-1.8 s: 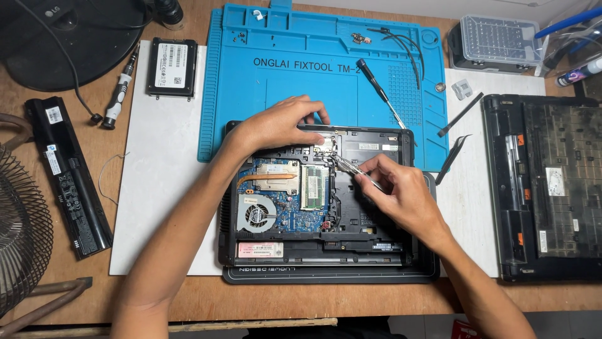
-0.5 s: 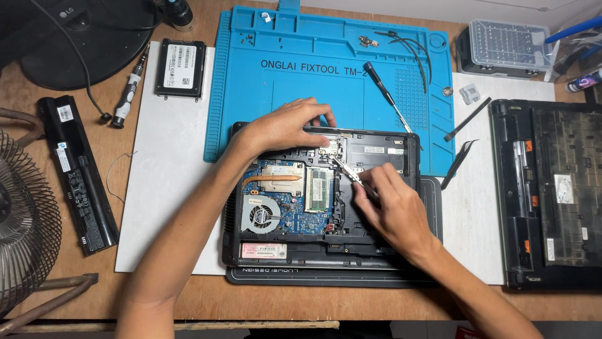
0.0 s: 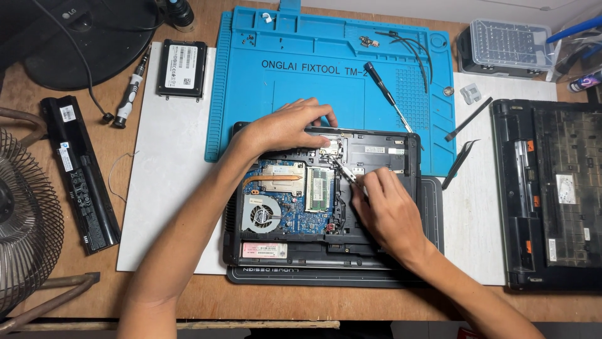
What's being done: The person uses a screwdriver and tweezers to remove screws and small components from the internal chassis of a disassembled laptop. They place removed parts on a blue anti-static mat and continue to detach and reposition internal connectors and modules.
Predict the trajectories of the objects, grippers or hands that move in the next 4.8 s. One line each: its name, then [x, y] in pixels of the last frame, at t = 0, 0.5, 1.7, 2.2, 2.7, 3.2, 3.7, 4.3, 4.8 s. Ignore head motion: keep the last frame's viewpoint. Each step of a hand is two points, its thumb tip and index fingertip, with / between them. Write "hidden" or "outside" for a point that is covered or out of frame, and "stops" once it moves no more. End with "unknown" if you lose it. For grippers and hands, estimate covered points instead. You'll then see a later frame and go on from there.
silver metal tweezers: [352, 177] [353, 174] [361, 176] [356, 175] [359, 170] [369, 168] [373, 154] stops
left hand: [326, 147]/[331, 128] [327, 146]/[332, 128] [328, 147]/[331, 129] [329, 147]/[331, 129] [327, 148]/[331, 130] [328, 146]/[331, 129] [329, 147]/[332, 129] [320, 154]/[338, 147] [321, 154]/[341, 149]
right hand: [358, 186]/[360, 183] [356, 183]/[360, 179] [363, 184]/[367, 181] [357, 181]/[360, 178] [359, 179]/[363, 175] [368, 175]/[374, 171] [375, 167]/[379, 160] stops

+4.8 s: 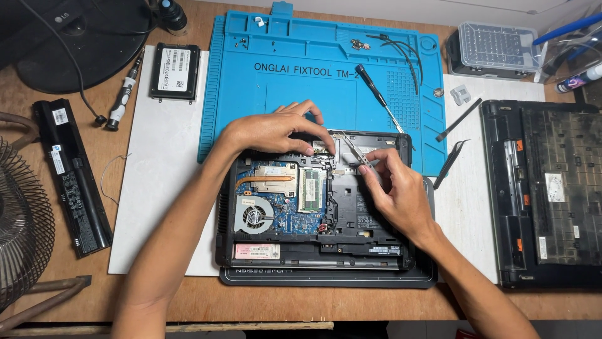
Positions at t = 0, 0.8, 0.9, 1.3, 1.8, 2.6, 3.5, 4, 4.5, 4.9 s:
small white-labelled wireless card: [321, 148] [319, 145] [321, 139] [288, 72] [299, 51] hidden [301, 49] [297, 49] stops
left hand: [314, 156]/[333, 151] [318, 155]/[336, 146] [321, 150]/[335, 138] [294, 81]/[298, 62] [295, 68]/[298, 54] [294, 51]/[306, 38] [299, 56]/[300, 50] [292, 49]/[304, 38] [305, 121]/[308, 117] [296, 164]/[302, 159]

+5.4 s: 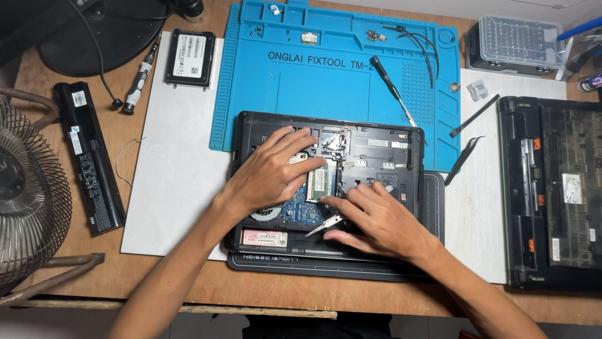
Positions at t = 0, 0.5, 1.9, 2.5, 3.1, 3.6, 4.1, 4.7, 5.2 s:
silver metal tweezers: [331, 222] [330, 224] [332, 235] [330, 235] [333, 218] [332, 220] stops
left hand: [307, 171]/[321, 167] [305, 173]/[323, 168] [308, 171]/[322, 167] [304, 177]/[324, 166] [318, 184]/[324, 166] [321, 207]/[326, 165] [322, 210]/[325, 162] [322, 206]/[327, 162] [327, 206]/[327, 159]

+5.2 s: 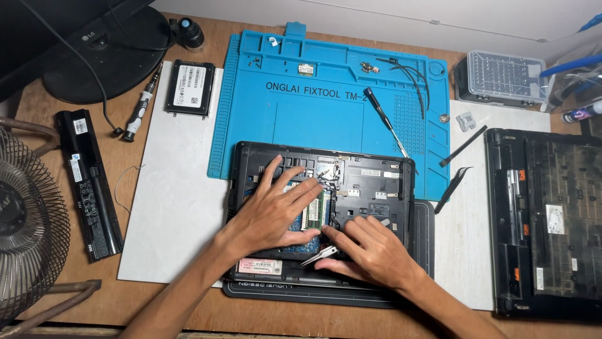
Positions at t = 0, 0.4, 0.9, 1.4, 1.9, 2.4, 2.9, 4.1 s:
green RAM module: [316, 210] [315, 210] [317, 211] [308, 113] [329, 74] stops
left hand: [320, 233]/[321, 185] [322, 233]/[320, 186] [320, 234]/[323, 188] [318, 134]/[310, 95] [341, 59]/[304, 67] [291, 64]/[282, 64] [272, 51]/[268, 58] [282, 53]/[283, 46]
right hand: [314, 265]/[326, 226] [314, 266]/[326, 227] [316, 265]/[330, 227] [325, 255]/[330, 227] [323, 260]/[338, 228] [332, 249]/[337, 227] stops

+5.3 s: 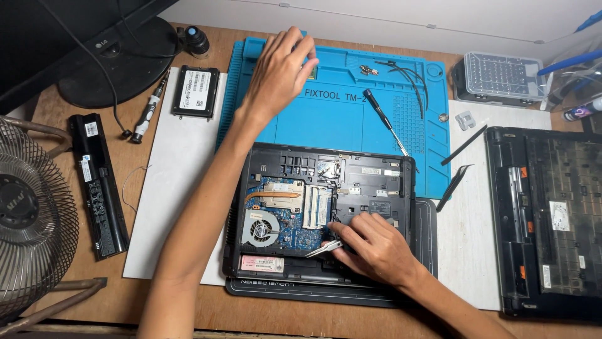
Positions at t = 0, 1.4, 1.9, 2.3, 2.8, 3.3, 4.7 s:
green RAM module: [311, 72] [298, 63] stops
black precision screwdriver: [387, 121] [383, 108] [383, 87] [361, 106] [367, 109] [355, 122] [357, 115]
left hand: [315, 64]/[310, 58] [304, 118]/[289, 115] [307, 118]/[290, 115] [307, 118]/[291, 115] [316, 117]/[311, 120] [353, 131]/[348, 131] [359, 136]/[373, 120]
right hand: [331, 243]/[333, 226] [385, 115]/[384, 99] [379, 83]/[387, 61] [357, 110]/[381, 78] [353, 115]/[391, 81] [357, 120]/[380, 111] [365, 114]/[380, 93]

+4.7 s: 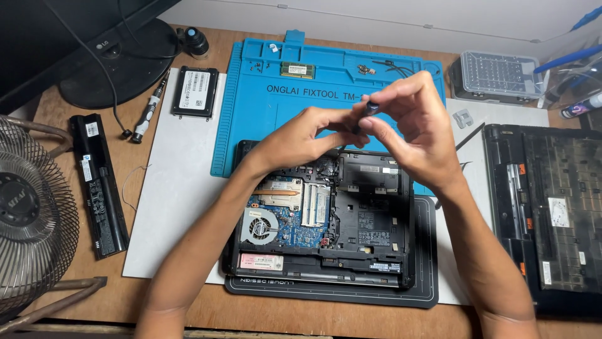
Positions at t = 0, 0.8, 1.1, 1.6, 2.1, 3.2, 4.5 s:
black precision screwdriver: [357, 122] [356, 129] [356, 126] [378, 113] [385, 105] [368, 100] [368, 101]
tiny black screw: hidden hidden hidden [336, 148] [341, 137] hidden hidden
left hand: [360, 143]/[373, 127] [363, 155]/[358, 137] [364, 157]/[353, 131] [338, 156]/[336, 148] [345, 146]/[342, 146] [334, 137]/[327, 137] [261, 66]/[263, 69]
right hand: [366, 122]/[380, 100] [356, 127]/[375, 109] [350, 134]/[374, 111] [395, 103]/[431, 80] [405, 90]/[446, 72] [379, 84]/[398, 72] [378, 84]/[396, 73]

